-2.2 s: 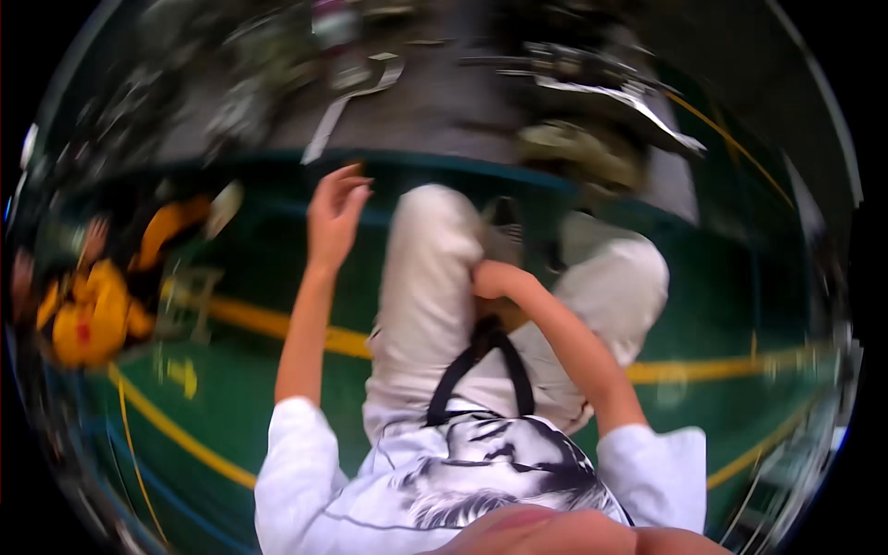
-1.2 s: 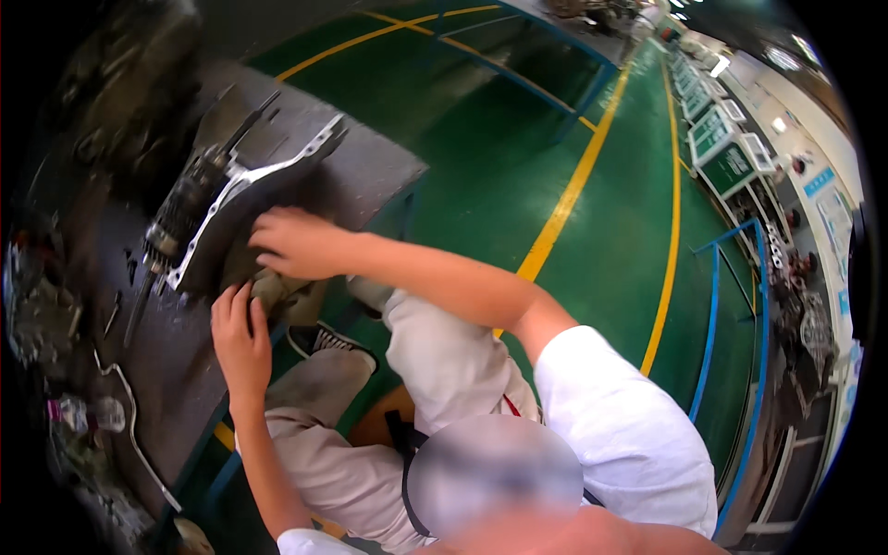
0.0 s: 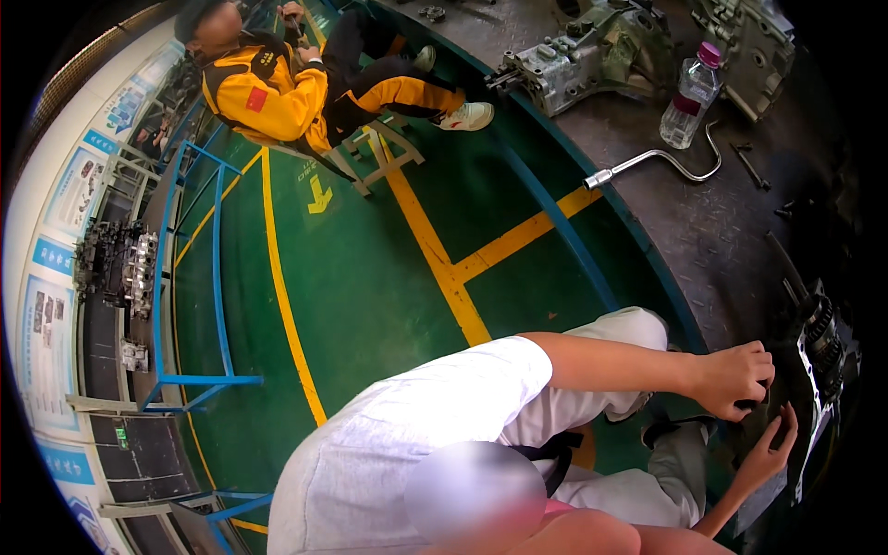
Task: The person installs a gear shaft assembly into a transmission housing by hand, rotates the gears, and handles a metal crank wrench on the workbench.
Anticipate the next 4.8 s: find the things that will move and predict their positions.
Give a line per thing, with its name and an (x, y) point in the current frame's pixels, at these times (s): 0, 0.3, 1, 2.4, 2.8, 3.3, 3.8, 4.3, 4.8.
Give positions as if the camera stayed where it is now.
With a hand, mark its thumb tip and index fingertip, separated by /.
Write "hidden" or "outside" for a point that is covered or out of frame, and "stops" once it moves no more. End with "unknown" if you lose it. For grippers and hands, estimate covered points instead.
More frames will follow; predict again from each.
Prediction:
steel gear shaft assembly: (824, 340) (824, 340) (824, 340) (824, 340) (824, 340) (824, 340) (824, 340) (825, 315) (824, 320)
olive green cloth: (742, 423) (739, 428) (748, 409) (757, 406) (758, 409) (757, 406) (752, 400) stops
left hand: (743, 412)/(748, 400) (741, 415)/(747, 405) (747, 391)/(757, 382) (741, 346)/(751, 340) (740, 356)/(750, 352) (750, 345)/(757, 339) (837, 341)/(851, 327) (821, 268)/(836, 290) (819, 266)/(835, 294)
right hand: (782, 419)/(791, 404) (776, 426)/(785, 411) (750, 412)/(761, 406) (756, 385)/(761, 382) (755, 382)/(760, 381) (747, 382)/(752, 382) stops

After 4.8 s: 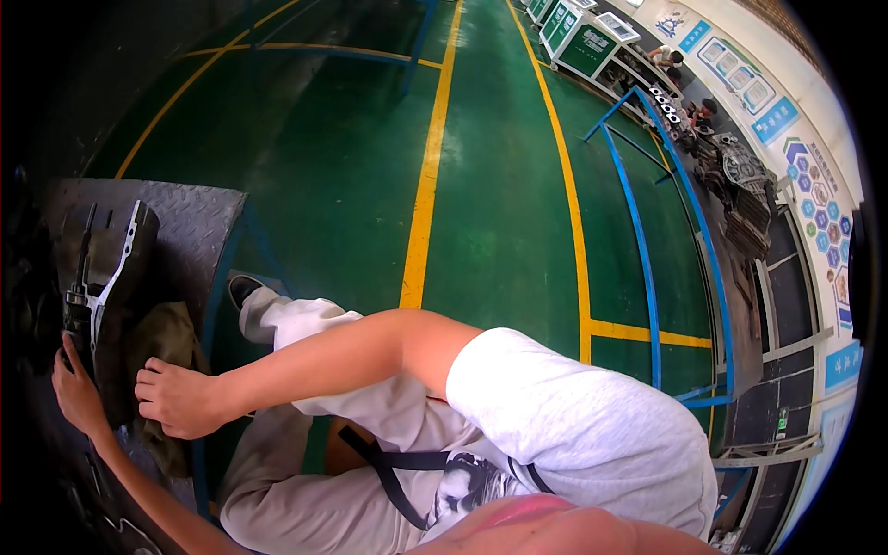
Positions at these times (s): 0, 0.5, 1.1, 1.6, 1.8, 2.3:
steel gear shaft assembly: (78, 322) (78, 320) (73, 325) (80, 357) (79, 347) (79, 343)
left hand: (66, 369)/(59, 331) (66, 369)/(59, 330) (64, 372)/(56, 338) (110, 442)/(88, 444) (103, 439)/(100, 442) (100, 425)/(100, 430)
right hand: (165, 426)/(154, 411) (166, 426)/(156, 411) (166, 436)/(155, 421) (169, 429)/(149, 429) (164, 422)/(142, 423) (178, 477)/(159, 485)

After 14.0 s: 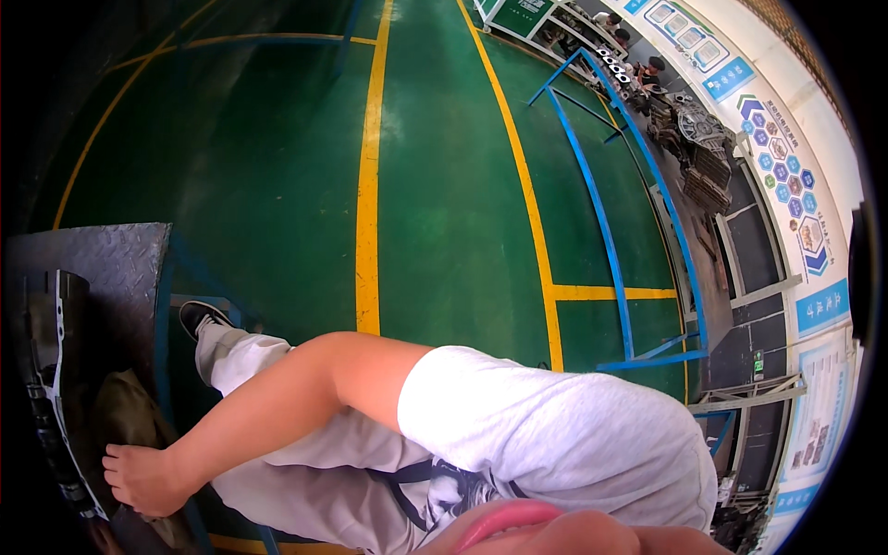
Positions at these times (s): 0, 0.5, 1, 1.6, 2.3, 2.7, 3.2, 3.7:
right hand: (143, 513)/(124, 492) (155, 522)/(110, 473) (162, 514)/(113, 466) (161, 509)/(113, 462) (154, 491)/(110, 456) (148, 478)/(105, 443) (148, 472)/(109, 434) (150, 473)/(109, 434)

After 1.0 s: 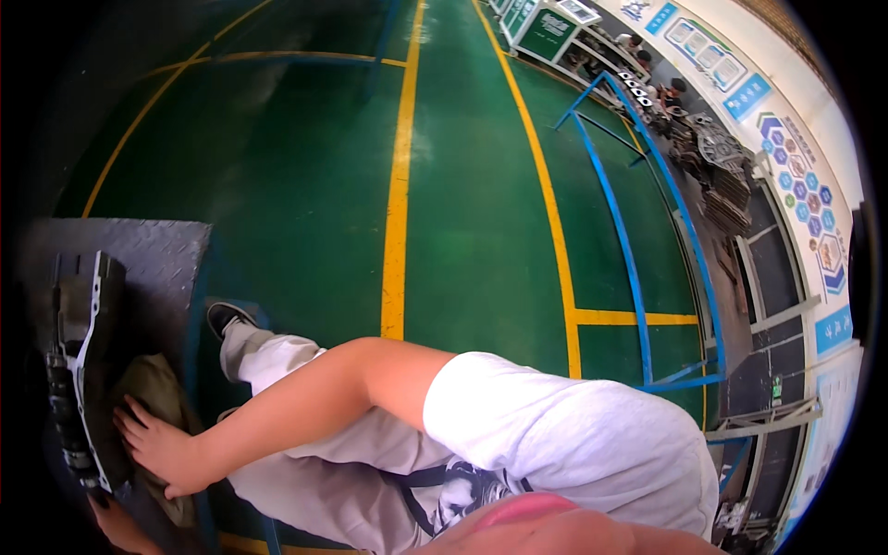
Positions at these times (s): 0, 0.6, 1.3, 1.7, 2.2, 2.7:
right hand: (170, 488)/(128, 436) (170, 483)/(128, 432) (167, 465)/(128, 425) (164, 452)/(125, 412) (164, 446)/(130, 405) (167, 448)/(131, 406)

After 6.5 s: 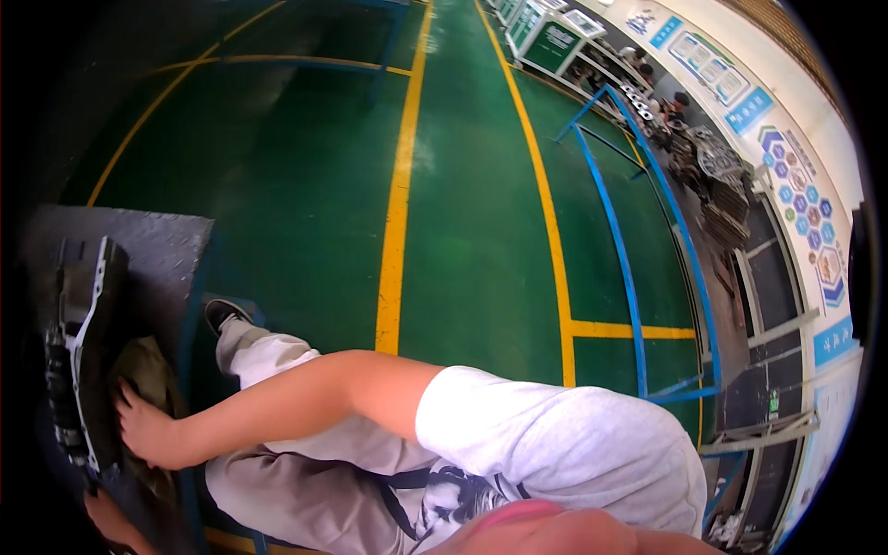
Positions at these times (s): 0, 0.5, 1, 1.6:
steel gear shaft assembly: (61, 394) (68, 388) (66, 376) (66, 380)
right hand: (153, 468)/(125, 429) (154, 462)/(127, 423) (149, 450)/(123, 418) (153, 452)/(127, 420)

